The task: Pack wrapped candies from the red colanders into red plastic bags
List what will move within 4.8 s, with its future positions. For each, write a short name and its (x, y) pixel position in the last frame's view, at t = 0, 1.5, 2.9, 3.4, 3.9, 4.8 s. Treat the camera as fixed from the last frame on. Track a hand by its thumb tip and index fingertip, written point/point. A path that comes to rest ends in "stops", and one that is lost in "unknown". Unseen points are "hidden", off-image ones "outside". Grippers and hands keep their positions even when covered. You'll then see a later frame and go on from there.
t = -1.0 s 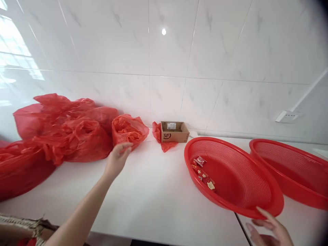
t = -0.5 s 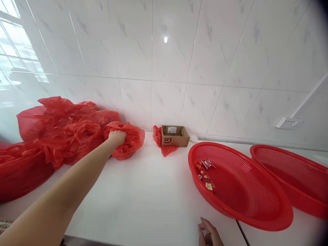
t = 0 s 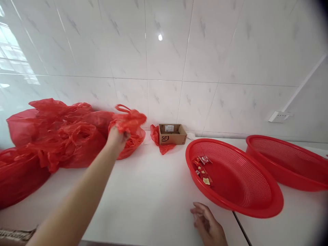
red plastic bag: (128, 123) (180, 204) (174, 201) (180, 203) (177, 207) (180, 221)
left hand: (128, 124)/(130, 126) (179, 200)/(183, 199) (154, 183)/(150, 186) (139, 183)/(135, 183) (150, 192)/(156, 187) (159, 198)/(160, 185)
right hand: (197, 209)/(195, 199) (210, 210)/(212, 225) (202, 205)/(194, 200) (190, 221)/(185, 193) (201, 236)/(182, 207) (214, 189)/(206, 175)

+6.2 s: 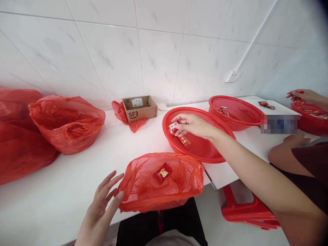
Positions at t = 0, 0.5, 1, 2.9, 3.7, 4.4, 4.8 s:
small candy with white label: (174, 128) (145, 191) stops
small red candy with yellow lettering: (177, 129) (177, 129) (176, 130) (148, 178) stops
dark red and white candy packet: hidden hidden hidden hidden (157, 163) (158, 178) (158, 178)
left hand: (122, 191)/(123, 176) (130, 192)/(131, 176) (123, 193)/(123, 178) (127, 192)/(126, 173) (128, 195)/(125, 174) (130, 194)/(127, 174) (131, 193)/(126, 174)
right hand: (175, 125)/(173, 123) (175, 125)/(170, 124) (176, 132)/(174, 132) unknown

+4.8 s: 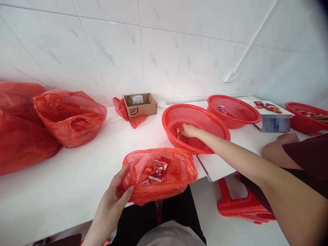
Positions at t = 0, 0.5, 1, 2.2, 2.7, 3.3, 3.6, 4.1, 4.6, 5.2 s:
red plastic bag: (159, 176) (157, 176) (151, 176) (124, 172) (122, 153) (128, 184) (123, 175) (116, 172) (136, 165) (138, 152)
long red candy packet with gold lettering: (180, 134) (180, 125) (148, 183) hidden hidden hidden hidden hidden hidden hidden
left hand: (132, 182)/(127, 165) (131, 183)/(125, 167) (124, 185)/(119, 166) (75, 138)/(70, 109) unknown
right hand: (180, 135)/(182, 128) (181, 124)/(178, 118) (175, 156)/(168, 147) (183, 120)/(187, 118) (177, 98)/(172, 97) (130, 125)/(115, 115) (138, 131)/(132, 127) (133, 151)/(132, 151) (132, 138)/(128, 141) (159, 119)/(163, 123)

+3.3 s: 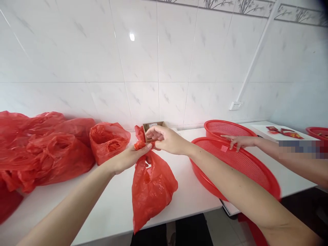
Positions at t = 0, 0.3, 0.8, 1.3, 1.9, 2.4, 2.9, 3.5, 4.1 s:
red plastic bag: (151, 186) (148, 181) (145, 175) (155, 177) (155, 168) (156, 172) (160, 172) (162, 180) (160, 182)
left hand: (153, 145)/(155, 156) (153, 144)/(155, 158) (149, 146)/(150, 156) (142, 158)/(152, 154) (138, 159)/(146, 155) (135, 177)/(138, 176) (162, 173)/(161, 156) (152, 175)/(157, 172) (151, 183)/(157, 170)
right hand: (154, 145)/(146, 139) (157, 150)/(154, 147) (156, 162)/(155, 161) (154, 155)/(150, 158) (171, 142)/(175, 145) (175, 149)/(176, 153) (177, 167)/(177, 164) (173, 168)/(173, 170) (164, 178)/(164, 168)

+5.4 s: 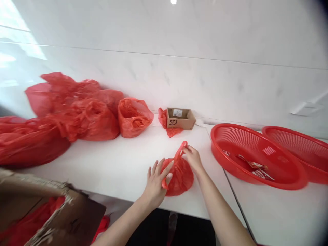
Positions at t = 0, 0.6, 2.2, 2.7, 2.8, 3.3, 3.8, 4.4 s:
red plastic bag: (177, 176) (186, 186) hidden outside outside hidden hidden hidden
red plastic bag: hidden hidden hidden hidden hidden hidden (138, 107) (180, 148)
crumpled red plastic bag: hidden hidden hidden hidden hidden hidden (143, 111) (194, 150)
left hand: (171, 175)/(174, 163) (180, 183)/(186, 177) unknown

